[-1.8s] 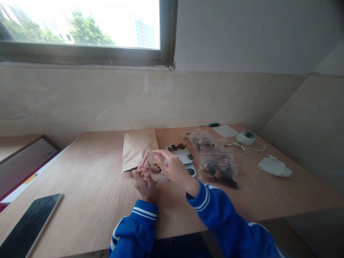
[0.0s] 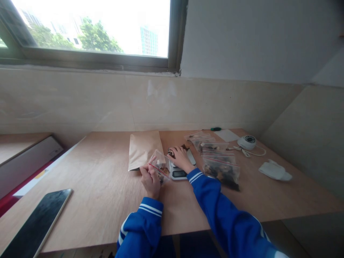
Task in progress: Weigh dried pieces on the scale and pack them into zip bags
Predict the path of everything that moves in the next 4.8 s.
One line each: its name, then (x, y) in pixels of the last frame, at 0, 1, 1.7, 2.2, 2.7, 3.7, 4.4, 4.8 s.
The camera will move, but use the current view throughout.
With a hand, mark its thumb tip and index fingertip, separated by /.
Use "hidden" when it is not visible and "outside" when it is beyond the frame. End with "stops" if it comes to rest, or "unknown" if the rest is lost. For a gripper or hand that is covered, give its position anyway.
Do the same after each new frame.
clear zip bag of dried pieces: (159, 167) (159, 167) (160, 168) (161, 169) (167, 180) (177, 177) stops
handful of brown dried pieces: (177, 150) (183, 152) (187, 151) (162, 163) hidden hidden hidden hidden
left hand: (150, 166)/(152, 167) (150, 164)/(153, 165) (150, 163)/(153, 164) (151, 163)/(154, 165) (159, 163)/(165, 165) (164, 167)/(167, 167) (159, 167)/(158, 168) (160, 168)/(159, 168)
right hand: (169, 155)/(170, 149) (182, 145)/(176, 142) (186, 150)/(183, 148) (167, 160)/(162, 153) (176, 166)/(175, 165) (194, 168)/(192, 173) (192, 169)/(189, 170) (194, 169)/(190, 169)

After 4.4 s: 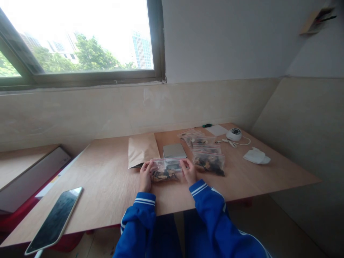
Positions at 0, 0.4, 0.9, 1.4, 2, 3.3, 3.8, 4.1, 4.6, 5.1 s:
clear zip bag of dried pieces: (167, 170) (168, 170) (167, 170) (168, 171) (169, 173) (166, 175) (169, 177) (188, 179) (207, 168) (207, 167)
left hand: (153, 162)/(153, 163) (154, 162)/(154, 163) (155, 162)/(156, 163) (158, 164)/(159, 164) (162, 166)/(162, 165) (165, 170)/(165, 170) (163, 168)/(164, 170) (154, 169)/(164, 171) (77, 203)/(48, 216) (76, 206)/(52, 215)
right hand: (181, 161)/(180, 162) (182, 160)/(180, 161) (180, 161)/(179, 162) (178, 162)/(178, 163) (174, 165)/(174, 164) (170, 167)/(168, 171) (171, 169)/(170, 172) (189, 166)/(189, 169) (206, 168)/(204, 158) (207, 166)/(205, 159)

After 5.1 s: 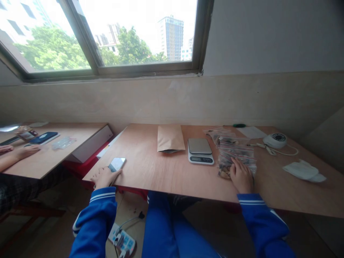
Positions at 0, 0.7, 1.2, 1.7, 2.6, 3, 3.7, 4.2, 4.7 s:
left hand: (121, 168)/(107, 169) (143, 168)/(140, 162) (121, 170)/(104, 174) (126, 178)/(108, 182) (157, 165)/(152, 160) (157, 164)/(151, 160) stops

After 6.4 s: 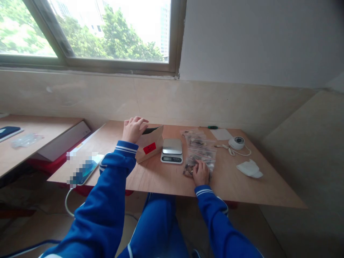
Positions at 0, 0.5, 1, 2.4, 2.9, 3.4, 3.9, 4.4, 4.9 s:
clear zip bag of dried pieces: (196, 167) (195, 168) (154, 173) (148, 165) (146, 167) (147, 165) (151, 162) stops
dark dried pieces: hidden hidden hidden hidden (153, 167) (152, 162) (146, 127) (144, 132) (146, 128)
left hand: (148, 124)/(148, 123) (163, 173)/(165, 172) (155, 169)/(157, 174) (161, 168)/(163, 162) unknown
right hand: (197, 165)/(196, 160) (196, 162)/(194, 164) (155, 171)/(153, 169) (161, 154)/(156, 153) (151, 174)/(142, 167) (149, 166)/(144, 161) (145, 134)/(141, 127) (146, 134)/(139, 127) (146, 127)/(139, 125)

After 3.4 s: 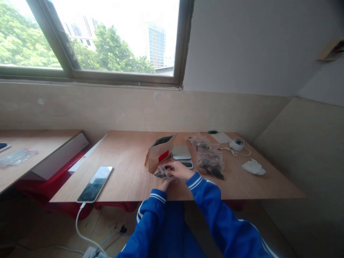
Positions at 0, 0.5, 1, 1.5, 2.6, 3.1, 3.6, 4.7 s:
clear zip bag of dried pieces: (164, 172) (167, 168) (167, 168) (167, 168) (165, 171) (167, 172) (166, 171) (169, 161)
dark dried pieces: (169, 168) (169, 133) (163, 139) (167, 134) hidden hidden hidden hidden
right hand: (167, 173)/(161, 168) (170, 140)/(165, 133) (165, 141)/(158, 134) (167, 134)/(160, 132) (167, 174)/(163, 171) (171, 176)/(167, 171) (166, 171)/(164, 168) (175, 150)/(174, 147)

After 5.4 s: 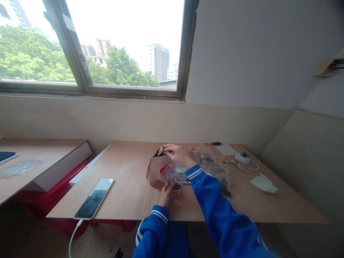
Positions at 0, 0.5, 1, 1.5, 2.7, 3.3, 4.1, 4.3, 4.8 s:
clear zip bag of dried pieces: (173, 175) (171, 173) (175, 182) (178, 181) (180, 186) (181, 187) (177, 184) stops
left hand: (173, 182)/(174, 180) (170, 180)/(169, 175) (168, 180)/(177, 186) (174, 184)/(174, 184) (178, 187)/(175, 188) (177, 187)/(174, 186) (177, 189)/(175, 186) (174, 186)/(174, 187) (175, 185)/(176, 187)
right hand: (164, 152)/(160, 152) (181, 168)/(175, 168) (172, 181)/(168, 176) (176, 176)/(174, 177) (178, 180)/(178, 182) (179, 183)/(176, 181) (174, 179)/(172, 180) (177, 177)/(172, 182) (177, 182)/(173, 183)

